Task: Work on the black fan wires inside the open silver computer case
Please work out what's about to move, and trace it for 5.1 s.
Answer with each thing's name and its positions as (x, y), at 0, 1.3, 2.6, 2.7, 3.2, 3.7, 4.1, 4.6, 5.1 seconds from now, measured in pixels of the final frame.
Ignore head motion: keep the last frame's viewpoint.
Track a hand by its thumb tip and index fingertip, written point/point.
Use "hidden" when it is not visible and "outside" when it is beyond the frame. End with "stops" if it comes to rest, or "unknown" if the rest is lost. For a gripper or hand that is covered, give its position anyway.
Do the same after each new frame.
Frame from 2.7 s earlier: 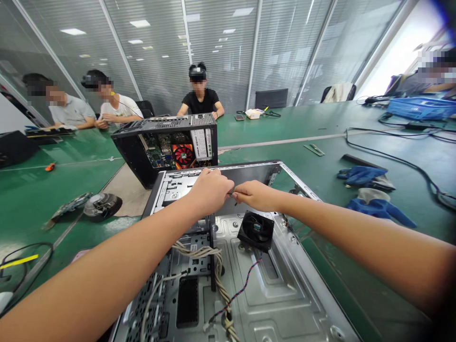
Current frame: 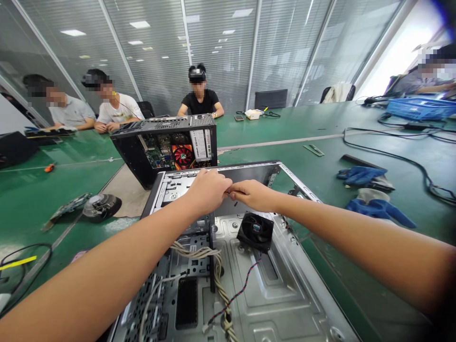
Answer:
right hand: (233, 195)/(231, 201) (234, 189)/(231, 193) (233, 191)/(233, 197) (233, 190)/(233, 196) (230, 184)/(234, 195) (231, 184)/(231, 192) (230, 183)/(232, 191) (231, 184)/(230, 189) (229, 184)/(231, 192)

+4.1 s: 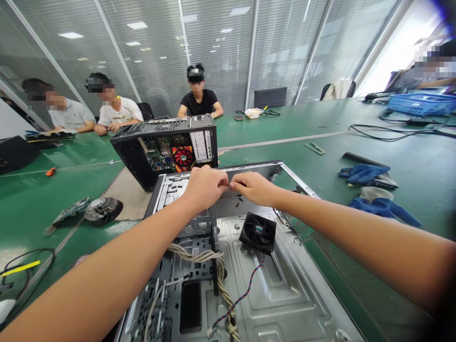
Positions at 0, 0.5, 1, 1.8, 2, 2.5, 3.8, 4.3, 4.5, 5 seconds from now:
thin black wire: (269, 202) (266, 205) (267, 207) (267, 207) (265, 206) (262, 205) (263, 206) (264, 207) (264, 207) (260, 208)

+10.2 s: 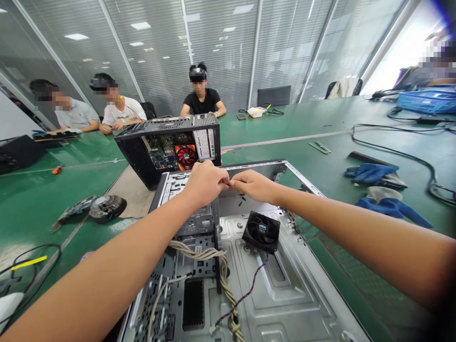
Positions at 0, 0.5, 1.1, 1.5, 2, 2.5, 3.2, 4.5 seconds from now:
thin black wire: (266, 199) (267, 199) (267, 200) (267, 199) (269, 201) (270, 204) (270, 203) (269, 213)
left hand: (226, 184)/(226, 186) (225, 184)/(225, 186) (225, 184)/(224, 183) (224, 183)/(223, 184) (224, 183)/(223, 185) (224, 182)/(223, 185) (224, 183)/(223, 186) (238, 196)/(236, 192)
right hand: (231, 183)/(235, 193) (232, 186)/(237, 192) (232, 184)/(234, 188) (231, 184)/(234, 188) (233, 184)/(231, 189) (232, 185)/(233, 188) (231, 185)/(233, 190) (243, 200)/(241, 192)

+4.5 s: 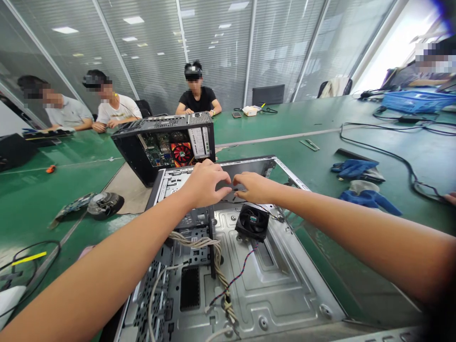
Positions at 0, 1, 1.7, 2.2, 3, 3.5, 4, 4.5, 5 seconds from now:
black cooling fan with cable: (252, 222) (247, 222) (250, 228) (246, 229) stops
left hand: (230, 190)/(229, 186) (225, 185)/(222, 188) (223, 180)/(222, 183) (225, 181)/(223, 184) (234, 182)/(235, 187) (232, 178)/(232, 185) (231, 184)/(229, 188) stops
right hand: (236, 193)/(233, 186) (255, 265)/(258, 267) (227, 218)/(230, 223) (224, 207)/(228, 213) (229, 191)/(233, 198) (233, 187)/(236, 191) (237, 180)/(241, 193) (234, 189)/(243, 199) (235, 175)/(243, 193)

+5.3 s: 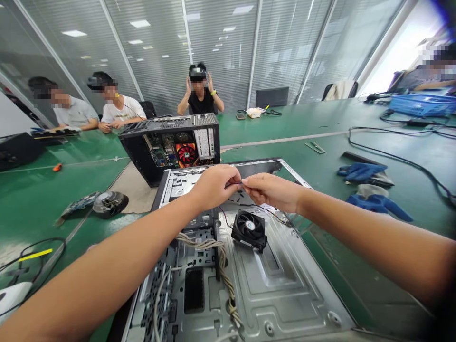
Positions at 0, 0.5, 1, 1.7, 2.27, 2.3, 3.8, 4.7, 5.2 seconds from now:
right hand: (240, 181)/(251, 193) (237, 185)/(244, 197) (239, 184)/(246, 196) (240, 179)/(244, 194) (240, 176)/(241, 191) (241, 175)/(241, 191) (237, 187)/(248, 194) (241, 177)/(246, 190) (238, 189)/(252, 193)

